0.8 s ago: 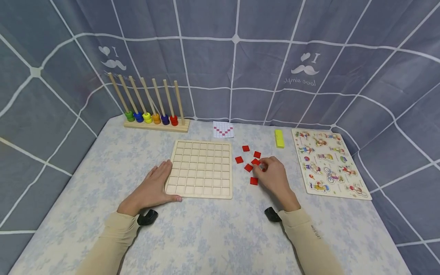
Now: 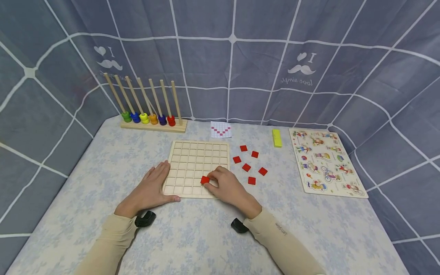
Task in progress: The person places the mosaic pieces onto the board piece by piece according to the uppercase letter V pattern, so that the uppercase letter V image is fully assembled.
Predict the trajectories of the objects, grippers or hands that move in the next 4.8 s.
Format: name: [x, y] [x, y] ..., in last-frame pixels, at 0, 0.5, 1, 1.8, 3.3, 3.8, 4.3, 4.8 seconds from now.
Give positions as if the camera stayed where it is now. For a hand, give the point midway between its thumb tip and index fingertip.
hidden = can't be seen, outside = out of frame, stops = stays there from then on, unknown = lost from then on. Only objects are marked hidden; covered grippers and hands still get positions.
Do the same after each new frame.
right hand: [204, 182] [197, 182] [195, 183] [195, 183] [261, 173] stops

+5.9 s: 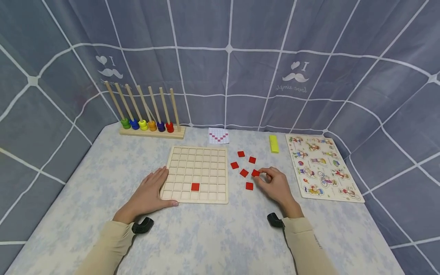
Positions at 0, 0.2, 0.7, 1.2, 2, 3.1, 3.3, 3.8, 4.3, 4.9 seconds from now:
red square mosaic tile: [256, 173] [249, 172] [217, 175] [192, 179] [188, 178] stops
right hand: [254, 175] [247, 175] [216, 177] [190, 180] [186, 178] [216, 174] [234, 180] [248, 187] stops

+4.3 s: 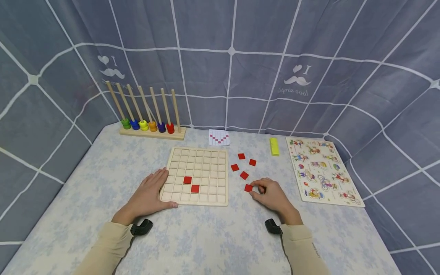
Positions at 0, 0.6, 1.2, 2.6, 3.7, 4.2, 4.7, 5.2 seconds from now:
red square mosaic tile: [248, 188] [249, 186] [245, 185] [181, 171] stops
right hand: [248, 191] [249, 189] [246, 189] [181, 171] [180, 169] [232, 169] [243, 177] [245, 174]

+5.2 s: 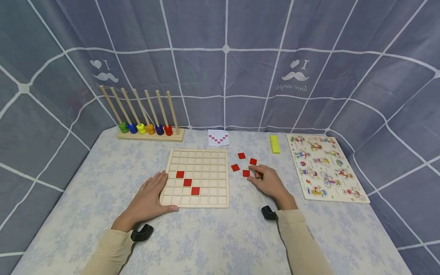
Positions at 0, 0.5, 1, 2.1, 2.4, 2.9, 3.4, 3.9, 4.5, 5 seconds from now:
red square mosaic tile: [246, 173] [246, 173] [246, 173] [208, 166] [191, 167] [176, 167] stops
right hand: [246, 174] [246, 177] [247, 176] [208, 168] [190, 168] [175, 167] [172, 166] [171, 166] [224, 157] [252, 161]

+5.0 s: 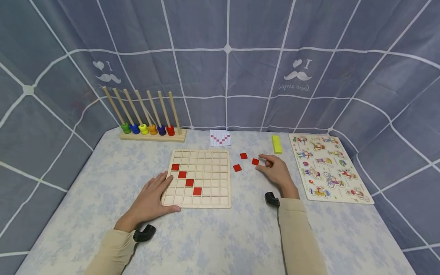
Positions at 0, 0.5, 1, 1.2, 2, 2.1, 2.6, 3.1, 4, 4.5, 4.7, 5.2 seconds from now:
red square mosaic tile: [255, 162] [255, 162] [255, 161] [255, 162] [251, 162] [249, 161] [233, 165] [210, 181] [207, 183] stops
right hand: [255, 161] [255, 162] [255, 164] [255, 164] [250, 163] [248, 163] [233, 167] [211, 182] [206, 182] [205, 183] [205, 183] [229, 167]

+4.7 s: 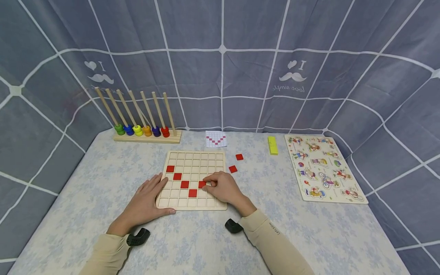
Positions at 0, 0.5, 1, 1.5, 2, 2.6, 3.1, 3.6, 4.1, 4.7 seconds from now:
red square mosaic tile: [233, 169] [233, 169] [233, 169] [233, 169] [233, 169] [233, 170] [233, 167] [218, 173] [212, 177] [211, 177]
right hand: [200, 185] [225, 169] [230, 169] [231, 169] [231, 169] [232, 172] [232, 170] [216, 174] [210, 177] [209, 177]

